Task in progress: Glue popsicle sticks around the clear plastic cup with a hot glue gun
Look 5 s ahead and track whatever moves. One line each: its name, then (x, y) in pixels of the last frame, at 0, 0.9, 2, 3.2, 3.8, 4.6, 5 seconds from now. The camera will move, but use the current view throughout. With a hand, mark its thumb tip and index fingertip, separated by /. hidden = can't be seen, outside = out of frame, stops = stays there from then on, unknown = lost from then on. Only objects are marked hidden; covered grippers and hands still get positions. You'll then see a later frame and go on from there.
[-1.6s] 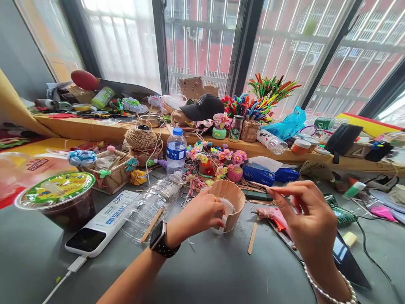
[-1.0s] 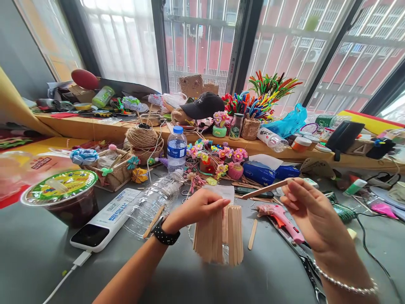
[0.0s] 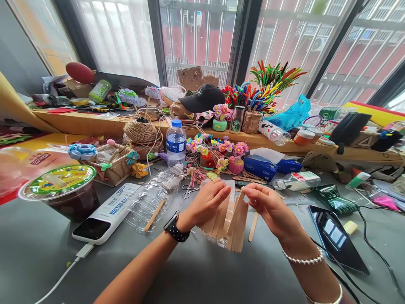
wooden popsicle stick: (235, 215) (230, 220) (230, 223) stops
left hand: (230, 187)/(222, 201) (230, 187)/(222, 200) (237, 203)/(225, 200) (239, 212)/(227, 200) (239, 214)/(231, 199) (240, 216)/(227, 202) (239, 217)/(227, 201)
right hand: (244, 190)/(246, 195) (236, 196)/(236, 201) (235, 195)/(234, 199) (235, 196)/(240, 201) (234, 195)/(239, 200) (237, 192)/(234, 197) (234, 195)/(230, 204)

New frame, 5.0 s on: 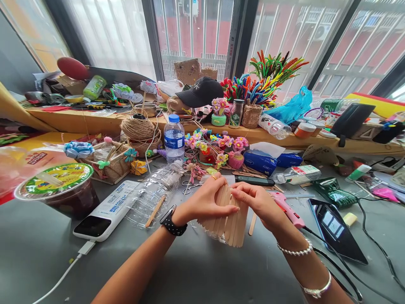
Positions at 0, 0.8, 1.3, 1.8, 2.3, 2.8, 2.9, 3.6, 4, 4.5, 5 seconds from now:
left hand: (239, 211)/(227, 197) (238, 215)/(225, 196) (238, 210)/(226, 194) (237, 198)/(225, 194) (229, 183)/(223, 194) (229, 184)/(224, 195) (229, 184)/(224, 195) (234, 188)/(228, 193) (241, 217)/(235, 189) (237, 225)/(232, 193) (230, 236)/(228, 194)
right hand: (233, 190)/(230, 199) (262, 172)/(265, 174) (249, 178)/(248, 185) (245, 180)/(244, 182) (248, 185)/(245, 186) (246, 187)/(243, 188) (246, 187)/(243, 188) (246, 187)/(244, 189) (247, 186)/(244, 189) (258, 178)/(252, 187) (241, 185)/(237, 186)

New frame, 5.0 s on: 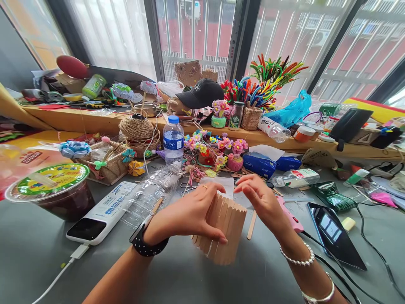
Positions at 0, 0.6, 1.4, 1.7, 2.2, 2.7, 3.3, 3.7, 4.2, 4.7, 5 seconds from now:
clear plastic cup covered with popsicle sticks: (221, 229) (233, 196) (237, 179) (220, 162) (213, 160) (227, 169) (230, 169) (227, 169) (232, 173) (239, 180) (238, 180)
wooden popsicle stick: (251, 225) (251, 225) (251, 225) (251, 225) (249, 230) (239, 217) (239, 220) (236, 216) (257, 202) (246, 181) (257, 173)
left hand: (229, 241)/(227, 197) (230, 205)/(217, 166) (234, 195)/(220, 159) (217, 175)/(203, 150) (212, 170)/(195, 152) (223, 180)/(207, 156) (224, 179)/(207, 156) (229, 183)/(202, 156) (226, 180)/(207, 160) (234, 190)/(217, 164) (232, 189)/(216, 164)
right hand: (240, 188)/(236, 189) (242, 185)/(241, 193) (250, 184)/(245, 184) (261, 182)/(261, 184) (253, 226)/(249, 220) (245, 222)/(242, 213) (248, 219)/(240, 215) (244, 218)/(237, 212) (259, 202)/(260, 205) (261, 178)/(262, 180) (272, 172)/(269, 181)

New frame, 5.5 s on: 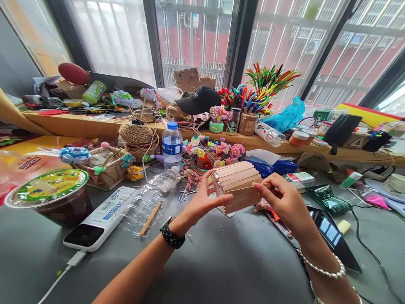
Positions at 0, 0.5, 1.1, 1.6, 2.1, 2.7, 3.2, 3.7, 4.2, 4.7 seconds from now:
clear plastic cup covered with popsicle sticks: (237, 187) (239, 186) (240, 191) (241, 191) (239, 192) (238, 193) (240, 193) (234, 185) (231, 187) (224, 194)
wooden popsicle stick: (240, 188) (242, 190) (244, 193) (244, 193) (242, 195) (240, 193) (242, 194) (238, 189) (208, 188) hidden
left hand: (231, 196)/(215, 170) (231, 199)/(216, 168) (229, 197)/(221, 169) (229, 198)/(220, 168) (227, 201)/(223, 172) (224, 200)/(227, 173) (223, 199)/(225, 173) (227, 196)/(214, 168) (195, 191)/(221, 177) (185, 187)/(227, 181)
right hand: (256, 185)/(260, 193) (250, 186)/(253, 186) (249, 190)/(247, 187) (252, 187)/(245, 180) (245, 190)/(244, 190) (257, 185)/(258, 201) (256, 184)/(255, 196) (257, 181)/(250, 183) (277, 177)/(264, 175) (253, 208)/(247, 171)

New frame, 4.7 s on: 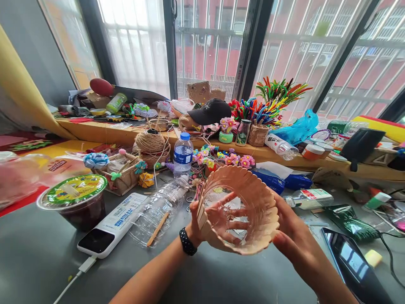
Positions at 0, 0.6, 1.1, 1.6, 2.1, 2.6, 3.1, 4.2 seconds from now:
clear plastic cup covered with popsicle sticks: (237, 209) (244, 226) (248, 216) (247, 224) (244, 203) (245, 208) (248, 208) (244, 201)
wooden popsicle stick: hidden hidden (232, 217) (227, 221) (246, 203) stops
left hand: (197, 199)/(239, 194) (201, 211)/(237, 194) (216, 219)/(237, 200) (210, 221)/(235, 198) (232, 208)/(229, 181) (232, 206)/(234, 189) (233, 209)/(234, 190) (235, 210)/(228, 183)
right hand: (270, 229)/(261, 187) (276, 238)/(261, 193) (272, 207)/(267, 199) (275, 204)/(273, 209) (267, 200)/(259, 203) (262, 199)/(262, 210) (264, 197)/(262, 206) (264, 199)/(258, 202)

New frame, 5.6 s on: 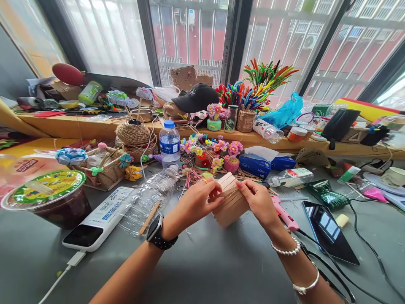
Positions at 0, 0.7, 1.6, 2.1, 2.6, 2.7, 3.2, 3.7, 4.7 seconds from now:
clear plastic cup covered with popsicle sticks: (230, 200) (229, 199) (217, 192) stops
wooden popsicle stick: (228, 192) (212, 172) (220, 174) (218, 178) (220, 194) (220, 195) (222, 195) (220, 183) (218, 183)
pink hot glue gun: (283, 214) (283, 214) (276, 206) (272, 205) (272, 203) (271, 202) (272, 179) (269, 169) (268, 174)
left hand: (222, 198)/(221, 196) (211, 179)/(210, 183) (209, 177)/(212, 182) (208, 179)/(214, 176) (212, 190)/(213, 189) (211, 191)/(213, 191) (212, 191)/(212, 191) (214, 187)/(214, 184) (215, 187)/(215, 183)
right hand: (237, 182)/(237, 193) (239, 184)/(241, 192) (269, 202)/(279, 209) (268, 205)/(275, 208) (270, 206)/(279, 208) (270, 203)/(280, 207) (271, 184)/(277, 187) (264, 179)/(276, 182) (262, 183)/(271, 183)

